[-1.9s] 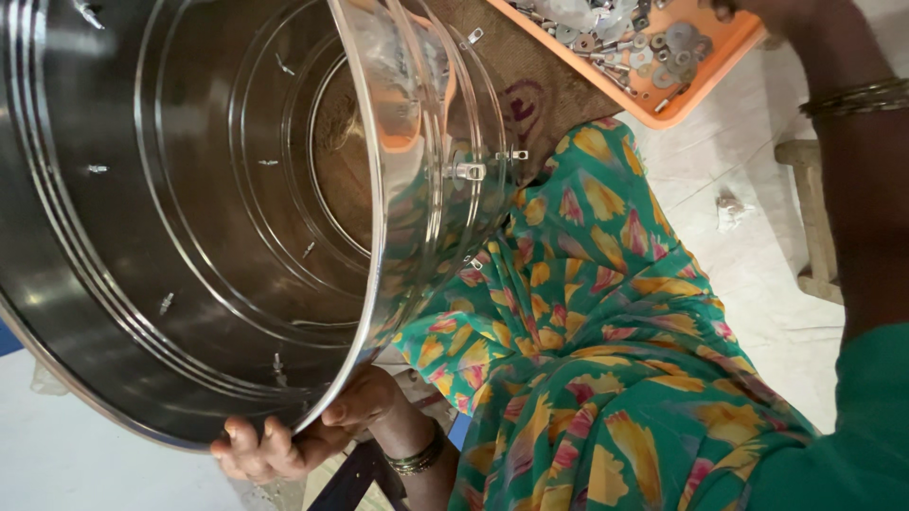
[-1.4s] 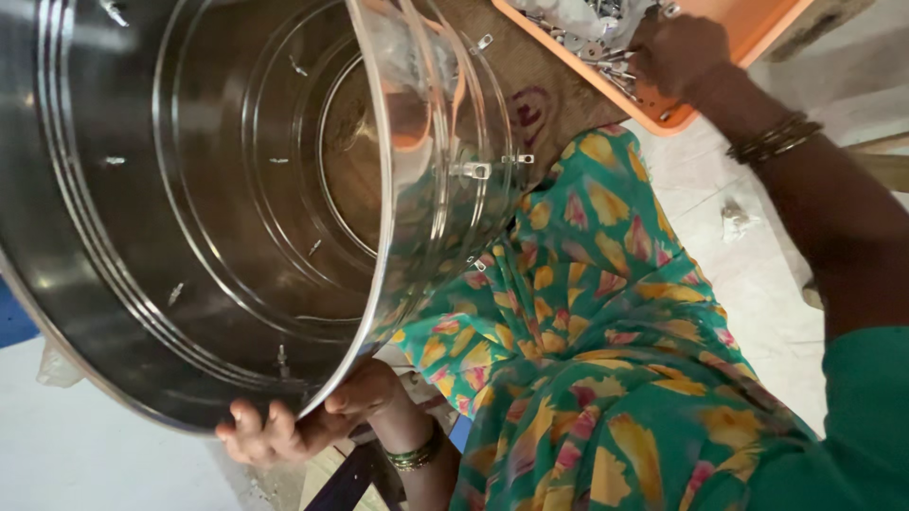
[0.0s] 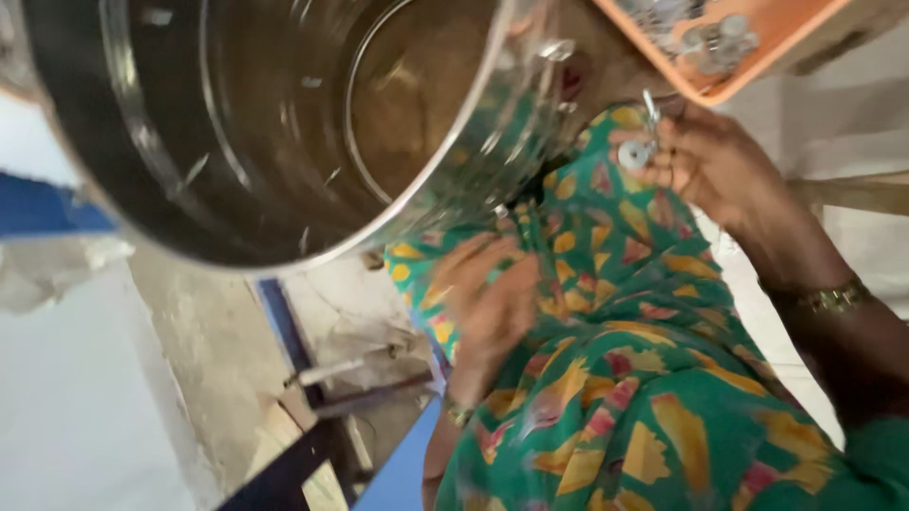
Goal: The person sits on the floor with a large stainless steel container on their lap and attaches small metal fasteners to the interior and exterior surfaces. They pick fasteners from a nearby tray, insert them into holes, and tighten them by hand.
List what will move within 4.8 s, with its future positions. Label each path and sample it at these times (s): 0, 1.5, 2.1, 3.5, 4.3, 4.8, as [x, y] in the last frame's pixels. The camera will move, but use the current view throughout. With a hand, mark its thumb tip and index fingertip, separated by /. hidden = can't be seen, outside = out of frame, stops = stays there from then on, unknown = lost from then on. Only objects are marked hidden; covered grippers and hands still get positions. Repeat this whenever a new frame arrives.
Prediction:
metal eye bolt fastener: [650, 108] [527, 234] [518, 254] [496, 207] [495, 213] [491, 221]
round grey washer: [633, 153] [513, 265] [488, 257] [499, 207] [491, 207] [485, 215]
small metal nut: [643, 153] [551, 264] hidden hidden hidden [563, 209]
left hand: [529, 268]/[526, 264] [511, 281]/[499, 265] [491, 273]/[477, 261] [494, 261]/[486, 239] [500, 256]/[504, 230] [498, 246]/[512, 226]
right hand: [666, 125]/[655, 114] [546, 239]/[536, 242] [541, 258]/[536, 263] [517, 221]/[516, 227] [509, 230]/[518, 220] [545, 224]/[544, 212]

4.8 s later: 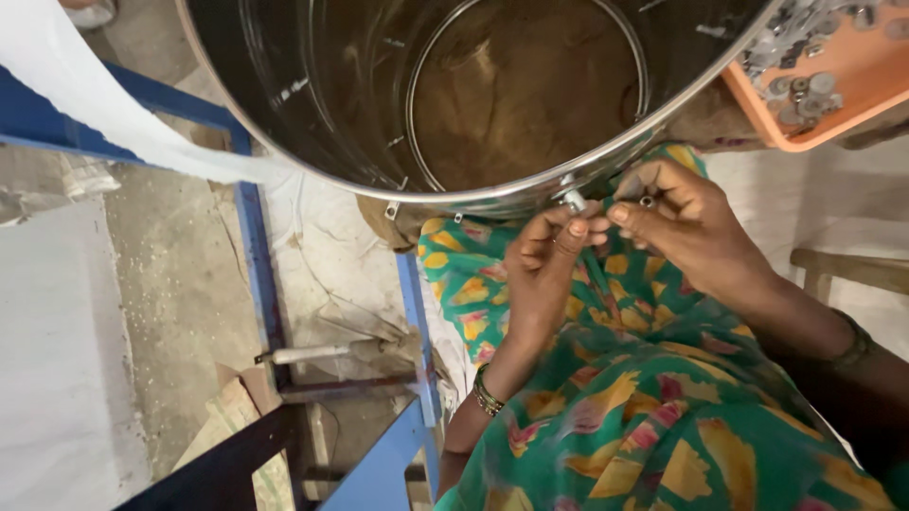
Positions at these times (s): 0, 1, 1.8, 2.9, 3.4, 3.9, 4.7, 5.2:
large stainless steel container: [476, 92] outside outside stops
metal eye bolt fastener: [572, 200] [549, 200] [521, 250] [526, 272] [525, 266] [521, 261] [525, 266] [525, 269]
round grey washer: [568, 193] [547, 193] hidden hidden hidden hidden hidden hidden
left hand: [578, 224]/[589, 210] [552, 210]/[564, 218] [524, 257]/[550, 261] [526, 262]/[548, 267] [524, 258]/[546, 264] [527, 254]/[550, 265] [528, 259]/[554, 267] [529, 262]/[554, 266]
right hand: [624, 214]/[624, 202] outside [456, 152]/[448, 158] [495, 221]/[507, 217] [496, 229]/[517, 217] [495, 234]/[521, 214] [492, 243]/[518, 222] [500, 240]/[524, 221]

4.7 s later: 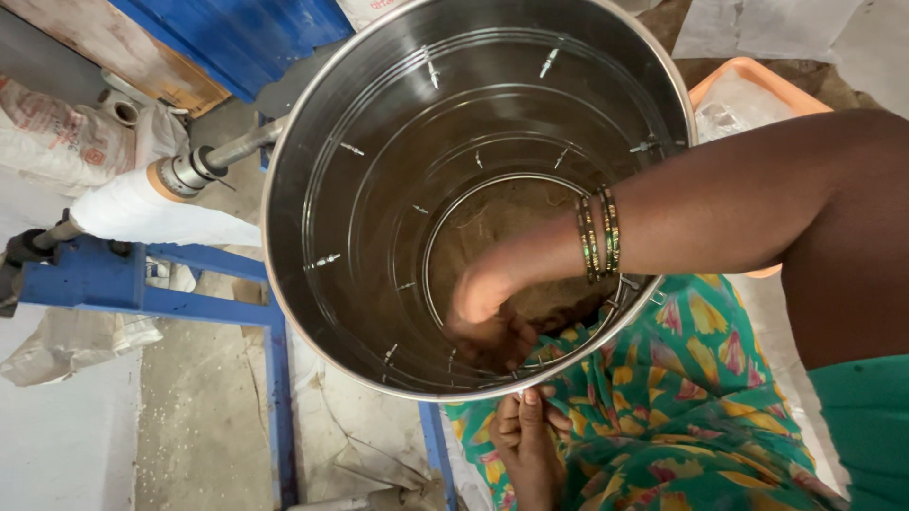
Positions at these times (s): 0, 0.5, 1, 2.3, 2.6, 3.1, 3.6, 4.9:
left hand: [527, 388]/[552, 392] [528, 390]/[552, 391] [530, 389]/[555, 392] [540, 393]/[556, 391] [539, 395]/[554, 392] [537, 394]/[554, 393] [542, 396]/[554, 392] [546, 395]/[554, 399]
right hand: [495, 375]/[515, 355] [501, 372]/[520, 354] [498, 367]/[516, 351] [491, 334]/[513, 332] [488, 332]/[508, 331] [490, 325]/[511, 328] [487, 324]/[507, 327] [491, 344]/[509, 340]

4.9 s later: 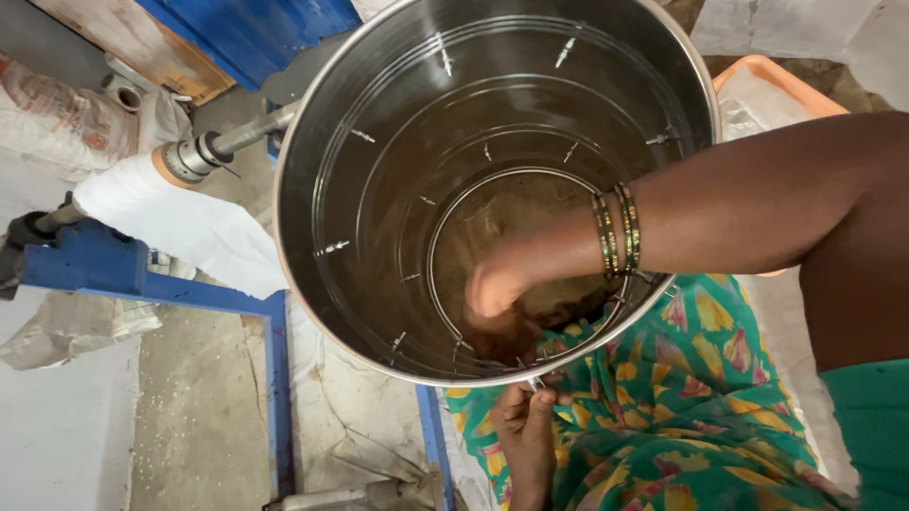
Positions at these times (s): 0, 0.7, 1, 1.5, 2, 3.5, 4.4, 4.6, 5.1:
left hand: [549, 386]/[556, 391] [550, 385]/[557, 394] [551, 384]/[557, 391] [548, 385]/[553, 390] [549, 388]/[556, 391] [547, 391]/[551, 394] [549, 398]/[542, 390] [543, 405]/[525, 396] [543, 400]/[541, 393]
right hand: [495, 334]/[513, 331] [513, 352]/[532, 341] [515, 354]/[534, 344] [517, 358]/[537, 346] [517, 358]/[539, 344] [514, 370]/[539, 351] [522, 381]/[546, 363] stops

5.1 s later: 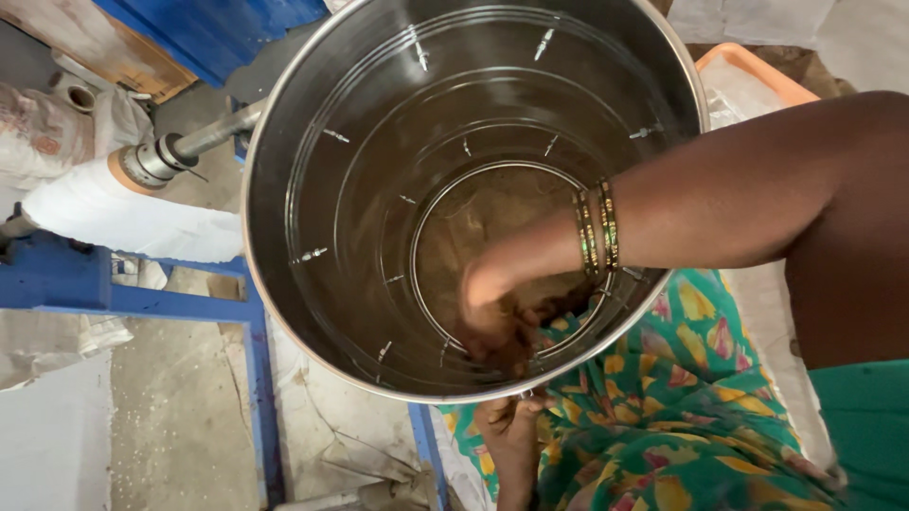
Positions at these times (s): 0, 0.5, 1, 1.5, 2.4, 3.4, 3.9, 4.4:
metal eye bolt fastener: [527, 393] [529, 396] [527, 396] [529, 400] [520, 375] [527, 373] [529, 383] [535, 391]
right hand: [507, 375]/[527, 360] [505, 373]/[521, 358] [509, 372]/[523, 358] [507, 373]/[517, 360] [504, 359]/[507, 344] [486, 363]/[480, 348] [495, 345]/[484, 329] [481, 322]/[466, 303]

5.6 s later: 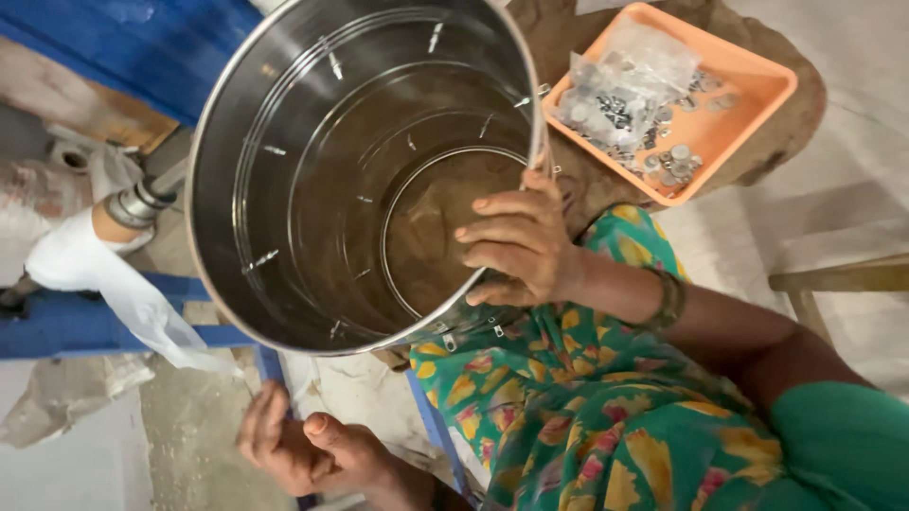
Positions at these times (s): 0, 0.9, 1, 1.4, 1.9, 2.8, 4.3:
large stainless steel container: [376, 177] [382, 177] [379, 180] [363, 214] [365, 271] [362, 201] [369, 182]
left hand: [313, 418]/[285, 394] [364, 355]/[386, 344] [367, 361]/[388, 348] [287, 408]/[264, 388] [398, 383]/[399, 373] [404, 331]/[424, 320] [347, 375]/[271, 360]
right hand: [465, 299]/[470, 256] [504, 301]/[499, 273] [509, 308]/[502, 282] [489, 309]/[486, 275] [463, 290]/[466, 267] [448, 285]/[482, 239] [683, 205]/[693, 180]

